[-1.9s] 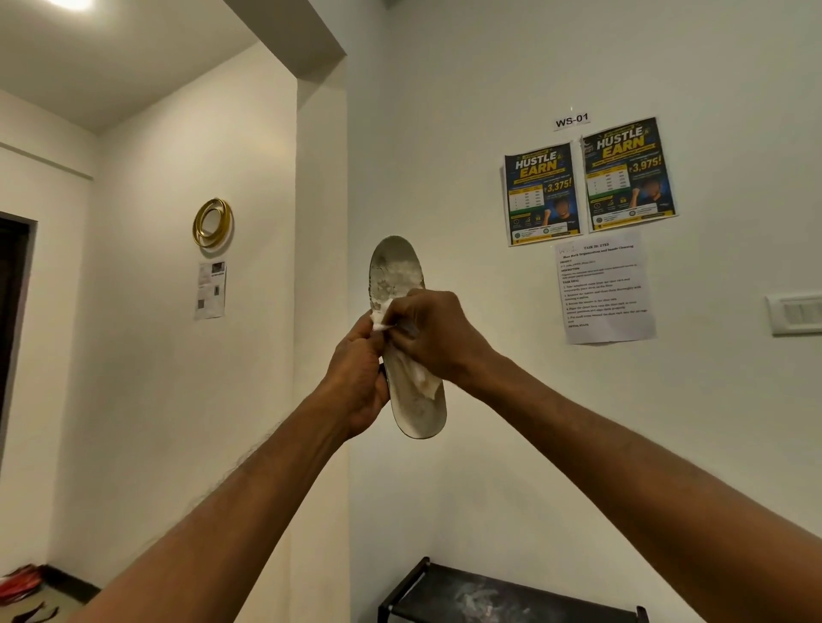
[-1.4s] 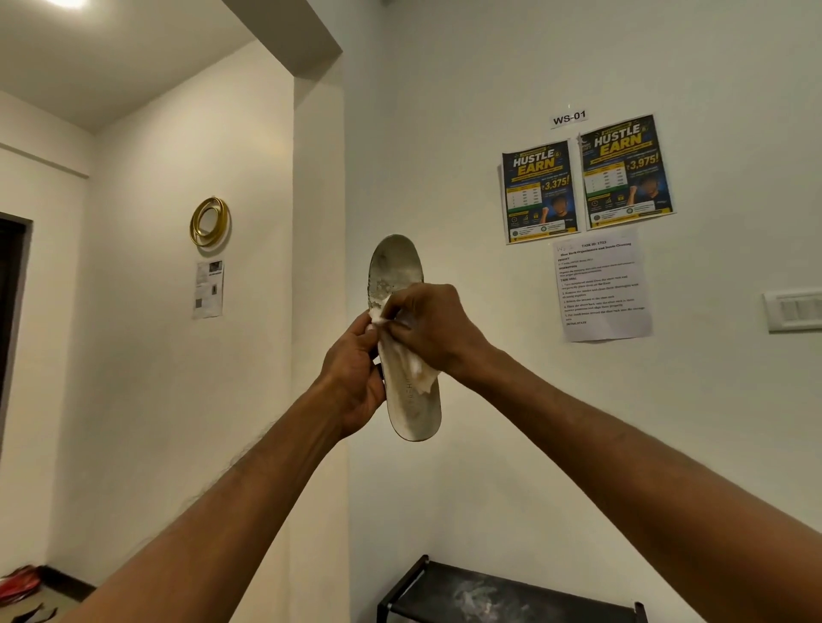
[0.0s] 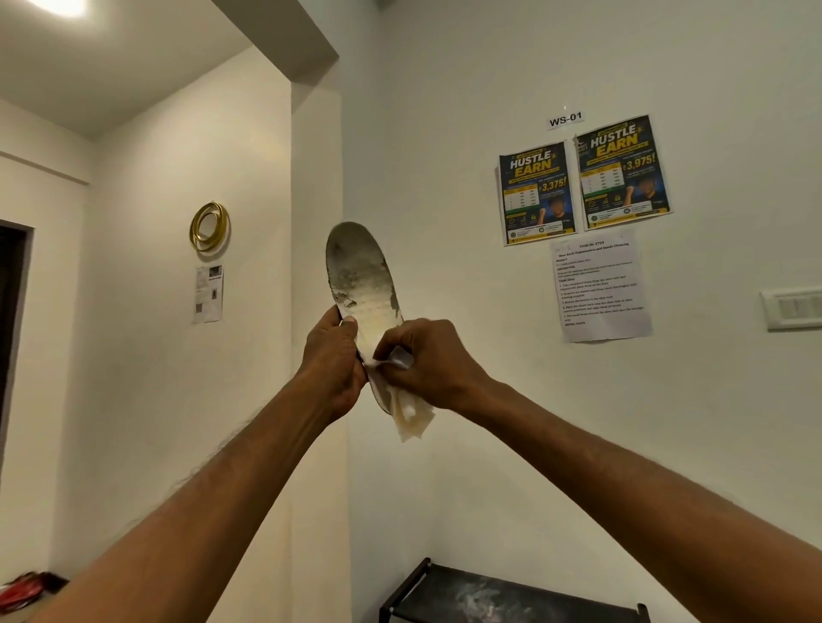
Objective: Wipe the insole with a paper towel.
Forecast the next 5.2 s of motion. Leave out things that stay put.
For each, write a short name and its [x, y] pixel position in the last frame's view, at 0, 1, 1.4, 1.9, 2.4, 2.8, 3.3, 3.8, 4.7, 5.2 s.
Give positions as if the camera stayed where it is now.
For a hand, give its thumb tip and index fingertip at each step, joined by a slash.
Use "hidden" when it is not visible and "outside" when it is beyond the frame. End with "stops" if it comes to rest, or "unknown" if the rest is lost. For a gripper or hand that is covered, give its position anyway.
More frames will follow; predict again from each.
worn white insole: [374, 317] [375, 316] [377, 321] [377, 325] [380, 329] [385, 336] [394, 337] [404, 344] [421, 355] [423, 362]
crumpled white paper towel: [406, 405] [424, 424] [432, 444] [440, 441] [443, 422] [441, 412] [445, 393] [451, 370] [444, 338] [433, 321]
left hand: [348, 321]/[363, 299] [351, 320]/[363, 298] [354, 323]/[370, 303] [354, 327]/[369, 307] [358, 331]/[372, 310] [361, 334]/[379, 312] [374, 336]/[391, 316] [392, 340]/[409, 317] [405, 353]/[412, 319] [406, 356]/[416, 323]
right hand: [376, 365]/[375, 357] [389, 392]/[389, 379] [393, 415]/[386, 404] [410, 413]/[398, 402] [407, 394]/[406, 382] [410, 378]/[407, 368] [414, 357]/[414, 348] [421, 332]/[419, 325] [422, 302]/[422, 296] [412, 280]/[413, 270]

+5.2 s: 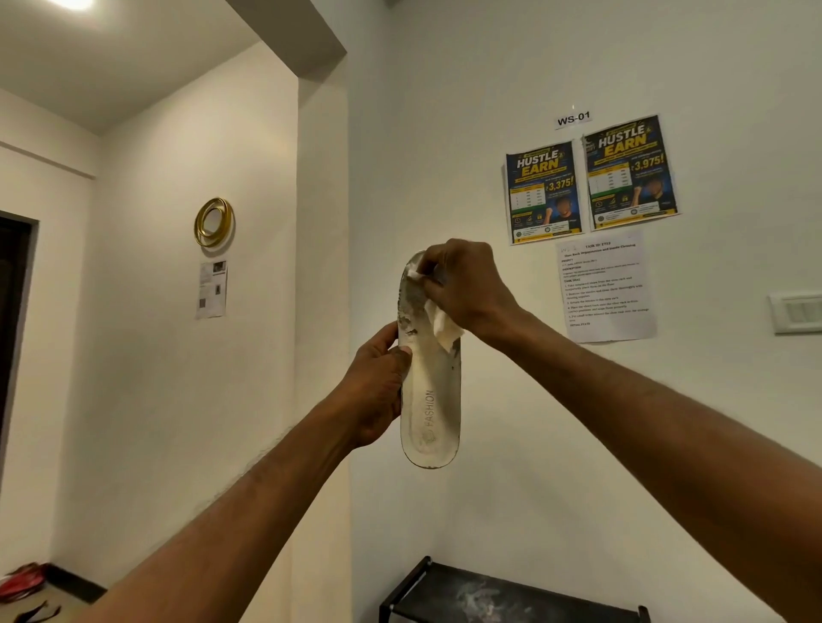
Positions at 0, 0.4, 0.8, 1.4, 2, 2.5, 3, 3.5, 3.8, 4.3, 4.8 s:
worn white insole: [430, 360] [431, 365] [429, 366] [425, 363] [399, 348] [392, 337] [391, 340] [379, 336] [362, 336] [273, 461] outside
crumpled white paper towel: [441, 319] [436, 315] [432, 315] [423, 331] [402, 359] [405, 374] [408, 380] [411, 405] [396, 371] [296, 482] outside
left hand: [412, 354]/[423, 320] [411, 355]/[426, 325] [409, 356]/[426, 327] [405, 352]/[416, 323] [387, 343]/[397, 315] [370, 346]/[387, 309] [363, 340]/[384, 315] [354, 335]/[374, 310] [351, 330]/[362, 312] [268, 460]/[275, 442] outside
right hand: [420, 277]/[421, 268] [420, 270]/[421, 264] [418, 270]/[420, 265] [396, 289]/[398, 285] [372, 321]/[376, 316] [374, 337]/[376, 328] [376, 343]/[377, 335] [384, 366]/[383, 359] [376, 331]/[381, 329] [280, 450]/[284, 446] outside

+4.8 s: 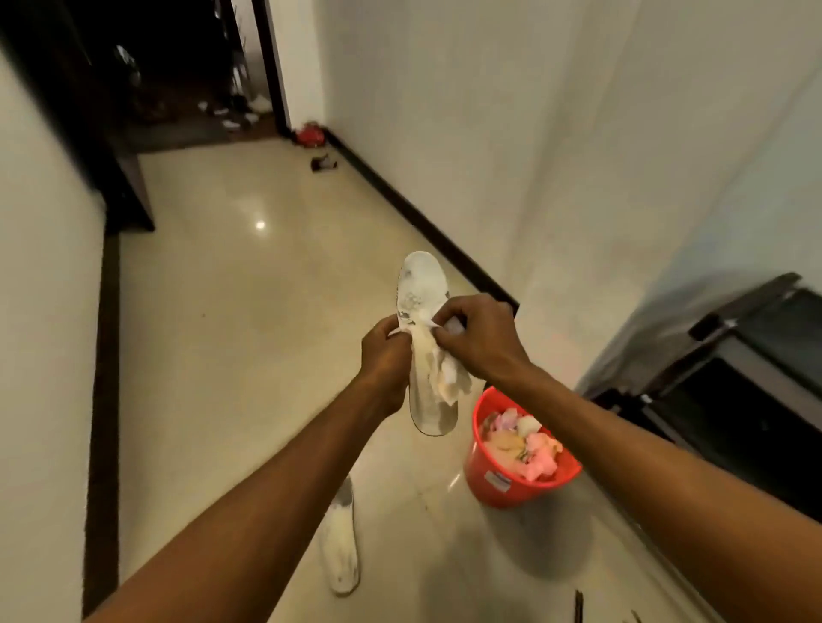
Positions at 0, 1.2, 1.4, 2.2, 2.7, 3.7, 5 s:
worn white insole: [426, 344] [395, 520] [395, 520] [395, 520] hidden hidden hidden
white insole with dark gray patches: [339, 533] [338, 515] [334, 524] [484, 344] hidden hidden hidden
crumpled white paper towel: [443, 367] [419, 554] [414, 563] [478, 377] hidden hidden hidden
left hand: [417, 341]/[424, 320] [348, 526]/[329, 520] [345, 541]/[319, 549] [463, 372]/[469, 343] unknown
right hand: [435, 333]/[433, 328] [410, 521]/[412, 519] [405, 532]/[406, 530] [470, 378]/[465, 356] unknown

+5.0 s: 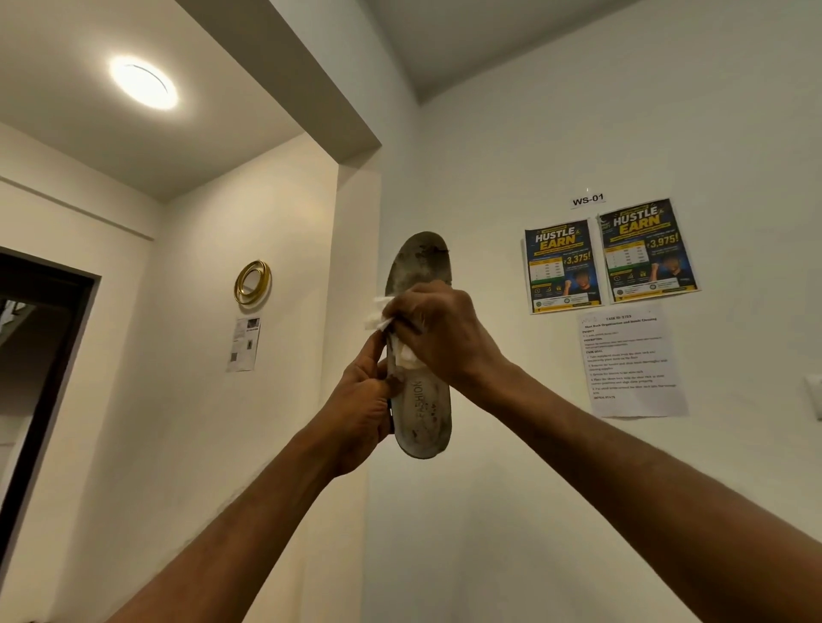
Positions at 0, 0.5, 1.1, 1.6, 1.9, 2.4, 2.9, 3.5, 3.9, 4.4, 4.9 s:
white insole with dark gray patches: [419, 347] [410, 337] [410, 334] [395, 327] [383, 328] [382, 322] [378, 328] [385, 328] [384, 334] [389, 342] [402, 347]
crumpled white paper towel: [396, 335] [396, 348] [395, 366] [390, 405] [393, 420] [401, 446] [412, 459] [430, 458] [431, 468] [429, 452] [403, 406]
left hand: [403, 374]/[400, 321] [393, 368]/[393, 319] [383, 354]/[402, 313] [372, 333]/[381, 311] [362, 336]/[362, 315] [361, 333]/[355, 308] [362, 339]/[355, 314] [371, 339]/[362, 313] [370, 342]/[363, 318] [372, 351]/[365, 325] [388, 358]/[378, 331]
right hand: [394, 323]/[391, 310] [391, 333]/[390, 321] [387, 344]/[386, 337] [372, 381]/[365, 371] [375, 409]/[370, 394] [379, 425]/[370, 410] [399, 437]/[383, 424] [419, 431]/[408, 420] [419, 445]/[404, 434] [411, 437]/[402, 419] [406, 408]/[405, 396]

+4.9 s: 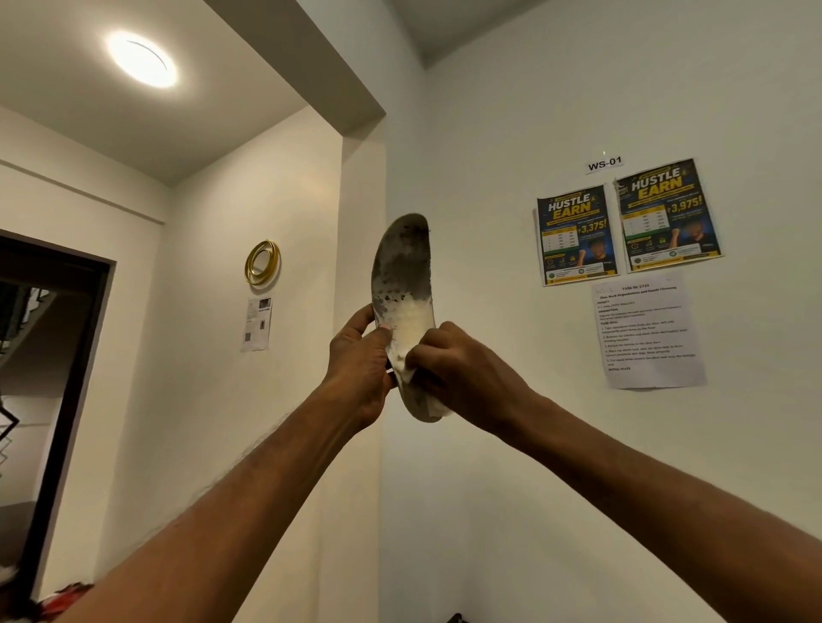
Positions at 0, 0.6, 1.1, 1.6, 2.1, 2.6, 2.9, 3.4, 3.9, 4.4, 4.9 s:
white insole with dark gray patches: [408, 319] [410, 325] [419, 326] [425, 335] [436, 354] [447, 360] [446, 363] [444, 361] [439, 351] [430, 341] [422, 342]
crumpled white paper towel: [411, 378] [420, 358] [431, 352] [431, 332] [447, 312] [455, 301] [459, 300] [421, 302] [418, 334] [407, 354] [414, 397]
left hand: [394, 330]/[383, 303] [398, 334]/[396, 310] [405, 331]/[406, 309] [408, 339]/[411, 316] [416, 354]/[420, 329] [423, 358]/[430, 332] [424, 359]/[432, 334] [423, 355]/[427, 330] [416, 348]/[421, 319] [401, 338]/[420, 321] [392, 330]/[415, 332]
right hand: [414, 379]/[412, 367] [420, 344]/[419, 338] [426, 328]/[426, 323] [427, 315]/[427, 307] [445, 295]/[447, 288] [453, 280]/[452, 269] [458, 280]/[459, 270] [432, 307]/[428, 299] [417, 327]/[413, 319] [407, 347]/[403, 339] [402, 377]/[393, 368]

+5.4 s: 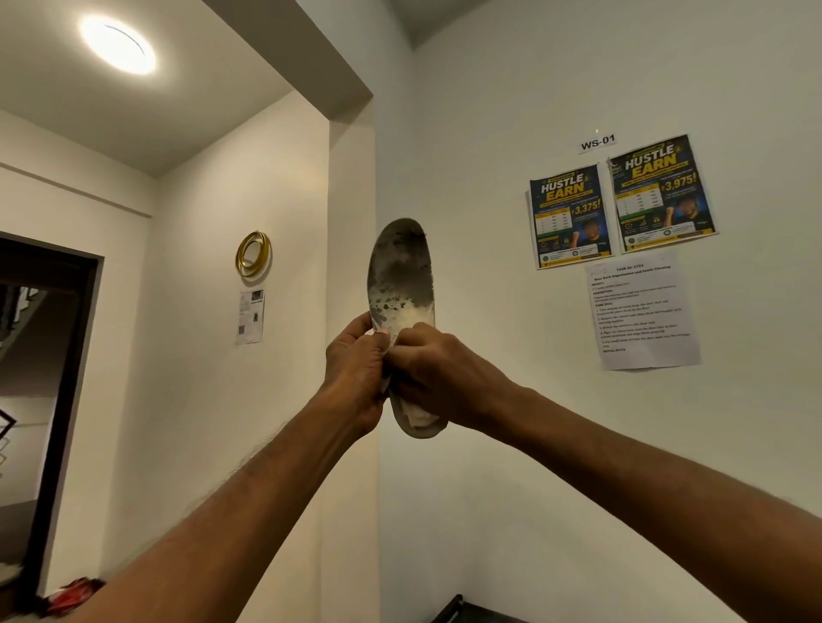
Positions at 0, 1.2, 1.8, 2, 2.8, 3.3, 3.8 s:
white insole with dark gray patches: [407, 328] [388, 310] [390, 303] [390, 305] [398, 307] [405, 315] [422, 333]
crumpled white paper towel: [414, 410] [422, 401] [427, 416] [431, 417] [454, 427] [461, 413] [445, 380]
left hand: [388, 343]/[391, 309] [373, 314]/[365, 292] [371, 309]/[364, 287] [372, 308]/[364, 286] [381, 309]/[374, 287] [391, 318]/[386, 296] [410, 341]/[405, 314]
right hand: [392, 382]/[383, 373] [401, 378]/[399, 365] [404, 394]/[401, 379] [406, 395]/[403, 382] [439, 401]/[424, 392] [447, 392]/[439, 381] [437, 372]/[431, 354]

